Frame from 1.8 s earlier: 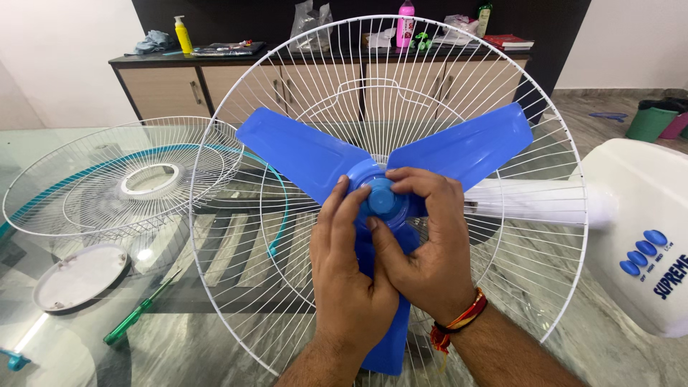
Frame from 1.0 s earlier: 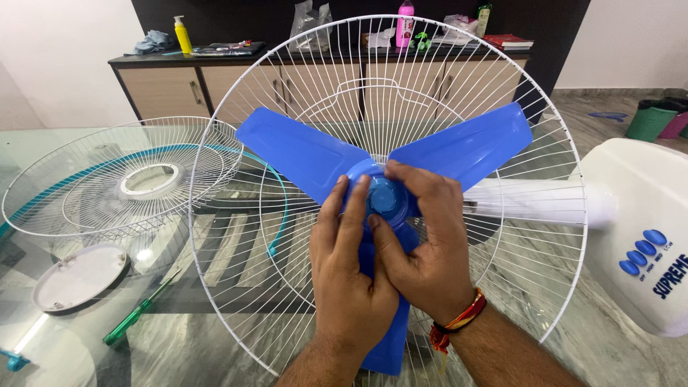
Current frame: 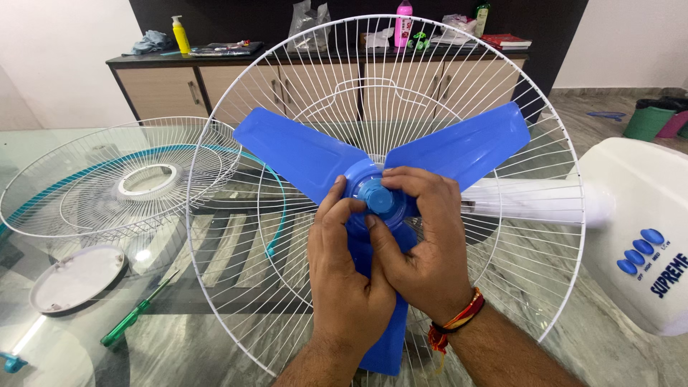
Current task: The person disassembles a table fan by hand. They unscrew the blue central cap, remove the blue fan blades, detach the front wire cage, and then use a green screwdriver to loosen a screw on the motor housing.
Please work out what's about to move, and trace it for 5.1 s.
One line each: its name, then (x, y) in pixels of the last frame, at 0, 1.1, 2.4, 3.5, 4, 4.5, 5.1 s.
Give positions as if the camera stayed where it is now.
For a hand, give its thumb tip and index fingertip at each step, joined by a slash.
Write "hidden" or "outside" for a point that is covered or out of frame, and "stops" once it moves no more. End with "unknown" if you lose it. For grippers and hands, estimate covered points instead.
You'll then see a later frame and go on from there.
right hand: (370, 221)/(383, 186) (368, 219)/(380, 183) (365, 218)/(391, 185) (372, 221)/(392, 176) (371, 220)/(388, 176) (371, 220)/(379, 185) (365, 215)/(384, 186)

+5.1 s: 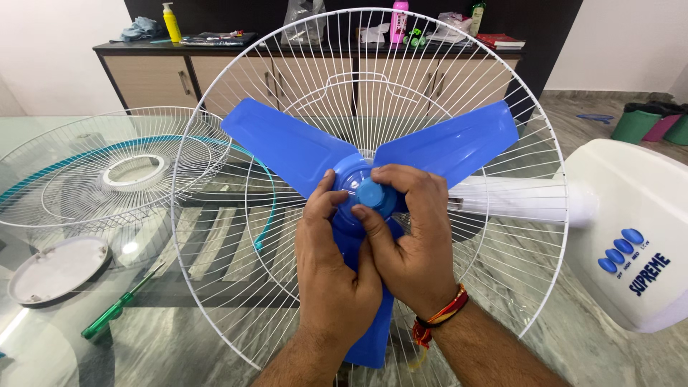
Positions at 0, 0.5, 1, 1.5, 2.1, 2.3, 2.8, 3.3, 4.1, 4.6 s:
blue central cap: (371, 193) (372, 198) (353, 205) (343, 220) (85, 266) (107, 266) (104, 262) (100, 256) stops
left hand: (363, 238)/(339, 194) (373, 235)/(357, 183) (358, 219)/(338, 204) (331, 216)/(324, 224) (68, 255)/(64, 271) (92, 256)/(84, 274) (140, 200)/(136, 197) (373, 248)/(339, 199) (344, 234)/(314, 193) (310, 229)/(289, 216)
right hand: (354, 208)/(374, 180) (367, 205)/(365, 181) (373, 219)/(373, 162) (369, 219)/(380, 150) (364, 219)/(361, 164) (362, 221)/(361, 166) (364, 228)/(366, 168) (395, 204)/(404, 150) (417, 211)/(432, 185) (394, 205)/(412, 127)

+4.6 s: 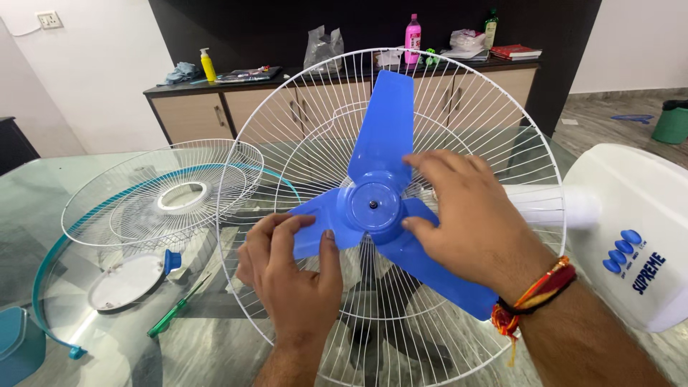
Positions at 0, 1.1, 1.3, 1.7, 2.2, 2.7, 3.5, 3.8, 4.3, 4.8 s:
left hand: (327, 238)/(309, 228) (318, 236)/(291, 216) (320, 235)/(296, 217) (317, 235)/(296, 219) (313, 234)/(291, 216) (307, 234)/(288, 216) (309, 238)/(294, 221) (314, 238)/(296, 224) (326, 237)/(301, 226) (338, 235)/(315, 221)
right hand: (396, 215)/(406, 150) (391, 245)/(417, 233) (392, 273)/(429, 269) (402, 278)/(434, 272) (393, 310)/(421, 295) (388, 354)/(420, 328) (392, 240)/(402, 206) (400, 237)/(402, 153) (396, 238)/(421, 191) (385, 265)/(401, 253)

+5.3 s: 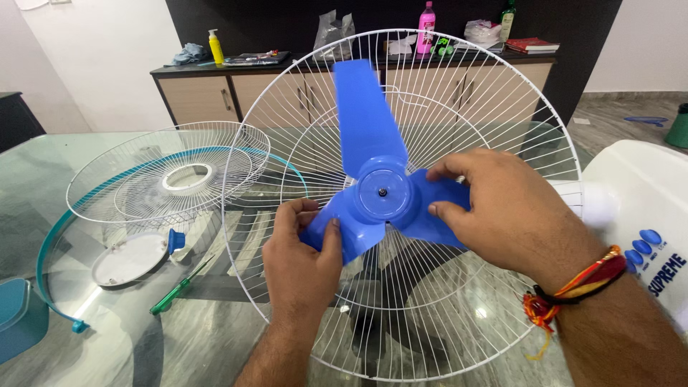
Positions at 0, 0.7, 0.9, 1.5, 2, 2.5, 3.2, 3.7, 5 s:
left hand: (333, 223)/(316, 209) (334, 213)/(325, 214) (336, 218)/(326, 213) (321, 212)/(294, 199) (356, 223)/(339, 212) (336, 218)/(324, 201) (339, 216)/(332, 227) (330, 215)/(303, 198) (329, 215)/(308, 198)
right hand: (439, 214)/(443, 187) (375, 267)/(374, 258) (389, 237)/(395, 233) (431, 239)/(444, 229) (408, 208)/(405, 199) (437, 203)/(437, 173) (392, 228)/(405, 229) (437, 219)/(447, 210) (435, 238)/(434, 219)

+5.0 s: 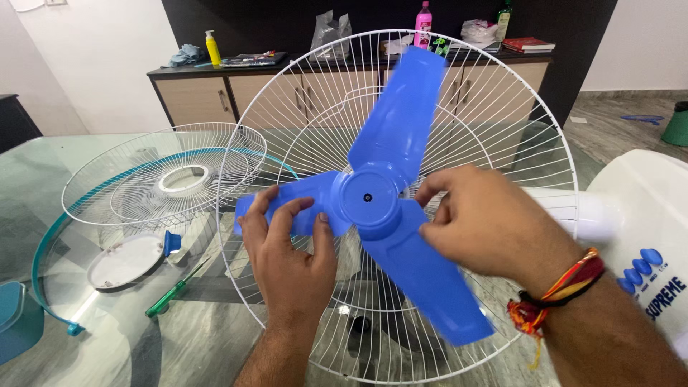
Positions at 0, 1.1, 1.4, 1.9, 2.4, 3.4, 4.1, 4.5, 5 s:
blue three-blade fan rotor: (369, 198) (367, 198) (364, 197) (367, 198) (358, 194) (356, 195) (340, 191) (343, 194) (344, 198)
white fan body with rear wire cage: (469, 204) (470, 205) (467, 206) (472, 209) (471, 208) (472, 215) (461, 217) (465, 224) (465, 224)
left hand: (324, 217)/(304, 199) (335, 214)/(291, 200) (344, 220)/(316, 213) (352, 221)/(333, 205) (329, 214)/(316, 235) (318, 210)/(292, 201) (323, 211)/(312, 217) (319, 210)/(304, 206) (328, 213)/(277, 191)
right hand: (433, 239)/(432, 220) (414, 238)/(418, 215) (377, 258)/(401, 259) (455, 190)/(442, 170) (416, 269)/(422, 268) (459, 237)/(450, 220) (347, 238)/(352, 233) (425, 187)/(431, 167) (423, 251)/(427, 246)

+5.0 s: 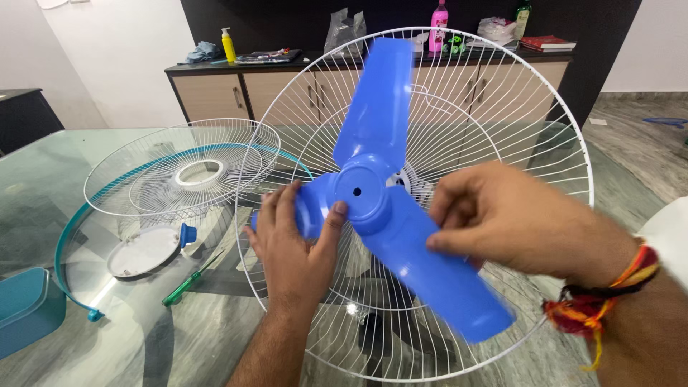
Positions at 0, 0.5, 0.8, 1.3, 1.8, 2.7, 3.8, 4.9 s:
blue three-blade fan rotor: (358, 191) (353, 187) (358, 188) (350, 185) (355, 186) (353, 185) (355, 190) (100, 210)
left hand: (342, 206)/(293, 183) (333, 206)/(341, 215) (324, 203)/(319, 214) (308, 204)/(292, 215) (330, 206)/(326, 219) (330, 204)/(348, 224) (334, 208)/(325, 201) (93, 232)/(133, 235)
right hand: (436, 246)/(440, 240) (376, 249)/(382, 251) (446, 163)/(454, 118) (385, 269)/(399, 269) (435, 169)/(446, 135) (367, 277)/(389, 276) (474, 157)/(477, 133) (380, 233)/(401, 156)

